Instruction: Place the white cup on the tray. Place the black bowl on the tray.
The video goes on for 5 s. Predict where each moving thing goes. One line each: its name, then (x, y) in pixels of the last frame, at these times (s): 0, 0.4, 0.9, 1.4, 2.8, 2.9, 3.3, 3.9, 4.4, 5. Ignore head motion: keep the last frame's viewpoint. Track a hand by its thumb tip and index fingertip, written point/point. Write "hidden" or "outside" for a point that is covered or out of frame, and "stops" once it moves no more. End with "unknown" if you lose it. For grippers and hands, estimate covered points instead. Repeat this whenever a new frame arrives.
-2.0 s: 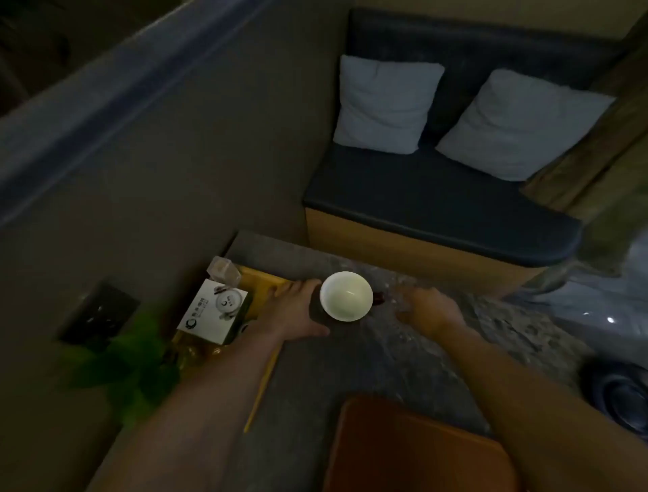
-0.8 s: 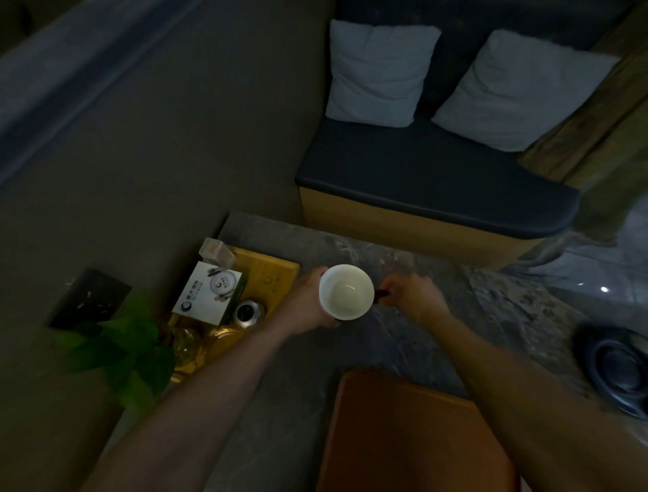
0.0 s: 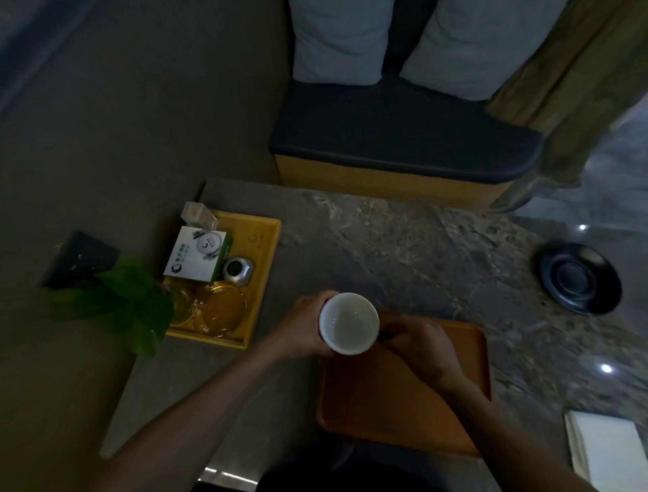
left hand: (348, 351)/(346, 296) (349, 355)/(351, 297) (342, 352)/(346, 296) (334, 355)/(326, 316) (516, 434)/(503, 400) (510, 413)/(497, 383) (495, 354)/(483, 331) (523, 309)/(507, 279) (551, 305)/(532, 252) (569, 310)/(537, 250)
right hand: (383, 342)/(377, 329) (383, 356)/(386, 349) (382, 361)/(382, 350) (385, 368)/(391, 363) outside outside (644, 433)/(632, 412) (640, 332)/(636, 304) (607, 317)/(619, 263) (604, 318)/(616, 262)

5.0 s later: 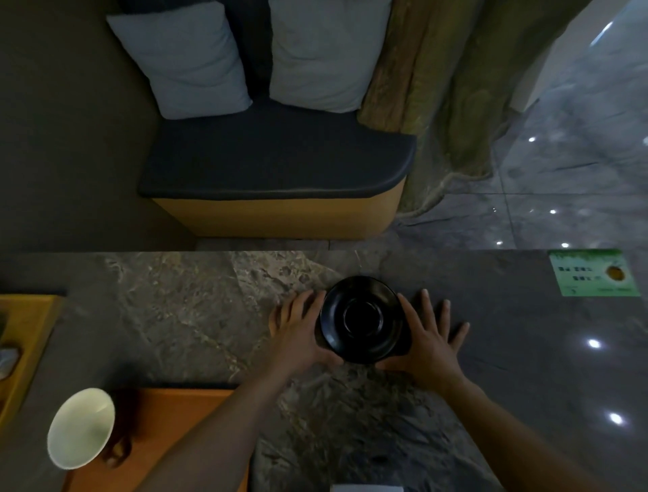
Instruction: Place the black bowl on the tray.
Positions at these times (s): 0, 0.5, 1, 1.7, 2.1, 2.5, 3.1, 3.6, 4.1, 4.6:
shallow black bowl: (361, 319) (356, 345) (324, 402) outside outside outside (195, 478) (193, 475) stops
left hand: (345, 360)/(322, 291) (338, 394)/(311, 317) (304, 461)/(274, 361) outside/(167, 448) outside/(133, 465) outside/(148, 457) outside/(153, 442) outside/(140, 446) outside/(153, 456) outside
right hand: (373, 367)/(400, 295) (371, 399)/(395, 318) (339, 460)/(369, 359) outside/(258, 450) outside/(219, 473) outside/(237, 463) outside/(243, 437) outside/(245, 435) outside/(252, 472) outside

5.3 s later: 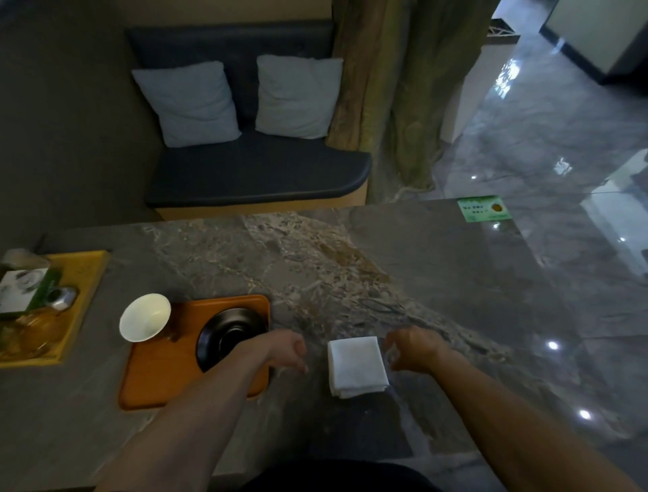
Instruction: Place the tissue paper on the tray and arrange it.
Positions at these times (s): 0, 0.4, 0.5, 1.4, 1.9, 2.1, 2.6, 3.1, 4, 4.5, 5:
folded white tissue paper: (357, 366) (357, 366) (357, 366) (351, 372) (303, 378) (276, 384) (202, 387) (146, 387) (152, 377) stops
left hand: (309, 370)/(304, 355) (335, 363)/(328, 343) (338, 361)/(331, 340) (328, 369)/(324, 355) (277, 373)/(270, 358) (247, 376)/(243, 357) (170, 380)/(166, 361) (125, 378)/(119, 362) (139, 381)/(131, 352) (140, 382)/(134, 352) (127, 407)/(142, 366)
right hand: (390, 365)/(384, 345) (380, 370)/(371, 330) (379, 370)/(368, 329) (370, 370)/(375, 358) (324, 364)/(326, 344) (299, 369)/(300, 350) (223, 373)/(225, 351) (173, 377)/(174, 355) (166, 381)/(180, 351) (163, 385)/(182, 346) (159, 400)/(168, 356)

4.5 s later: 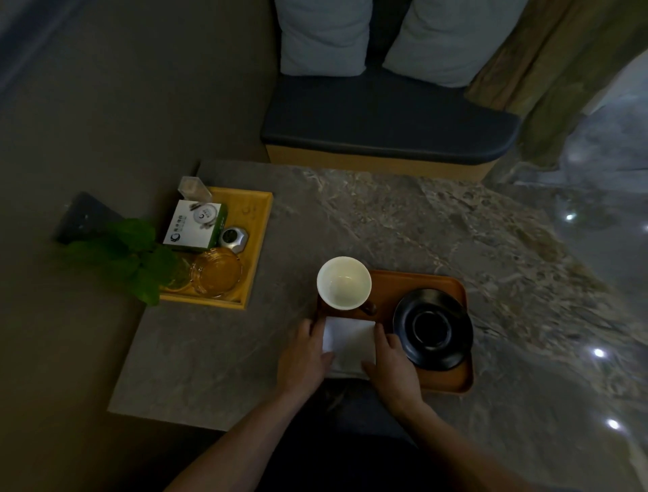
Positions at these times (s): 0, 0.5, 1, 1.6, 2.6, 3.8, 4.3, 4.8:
left hand: (335, 350)/(324, 316) (328, 375)/(332, 332) (325, 369)/(330, 330) (324, 372)/(331, 331) (335, 309)/(332, 258) (342, 309)/(332, 261) (338, 308)/(332, 259) (337, 309)/(316, 264)
right hand: (364, 360)/(378, 321) (360, 375)/(362, 328) (359, 372)/(360, 325) (359, 370)/(362, 327) (374, 301)/(372, 292) (391, 285)/(380, 279) (391, 287)/(381, 281) (385, 295)/(388, 283)

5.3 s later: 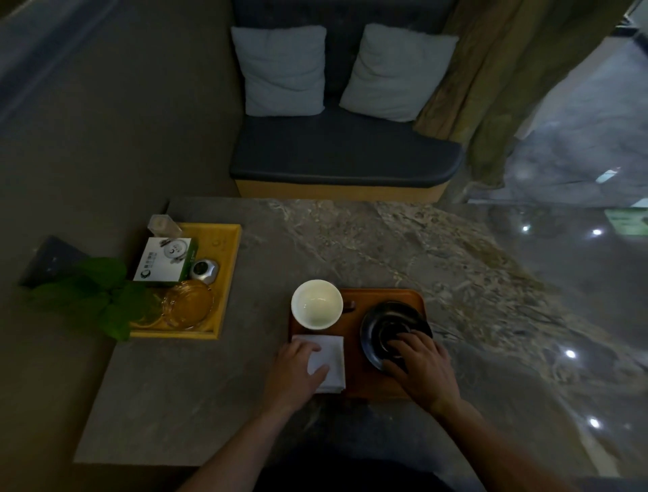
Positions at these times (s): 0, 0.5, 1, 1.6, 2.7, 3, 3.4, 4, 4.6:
left hand: (330, 365)/(323, 346) (366, 372)/(354, 334) (383, 372)/(358, 318) (384, 372)/(360, 316) (378, 375)/(354, 321) (376, 375)/(353, 320) (370, 373)/(352, 319) stops
right hand: (387, 362)/(391, 345) (428, 375)/(430, 340) (423, 369)/(430, 314) (419, 376)/(426, 319) (410, 372)/(422, 319) (410, 374)/(422, 320) (407, 375)/(422, 324) (404, 371)/(419, 320) (406, 369)/(421, 322)

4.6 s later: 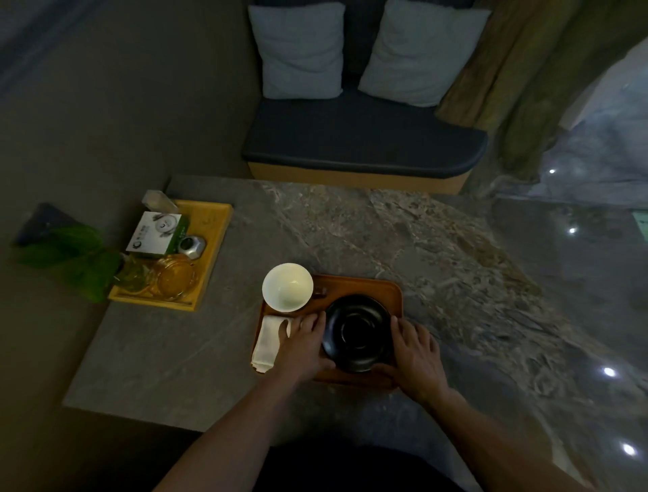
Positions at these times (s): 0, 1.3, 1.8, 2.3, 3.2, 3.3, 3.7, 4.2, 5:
folded white tissue paper: (272, 343) (286, 345) (286, 345) (286, 344) (286, 342) (286, 341) (285, 340) (284, 340) (287, 346)
left hand: (334, 359)/(323, 309) (261, 363)/(275, 325) (261, 365)/(273, 327) (271, 368)/(277, 326) (265, 362)/(274, 341) (262, 367)/(268, 352) (260, 369)/(258, 366) (266, 357)/(268, 355) (250, 380)/(255, 373)
right hand: (370, 361)/(394, 316) (295, 365)/(300, 325) (298, 367)/(299, 329) (291, 363)/(295, 323) (297, 363)/(291, 332) (297, 368)/(289, 340) (299, 387)/(295, 371) (298, 386)/(297, 374) (299, 393)/(298, 379)

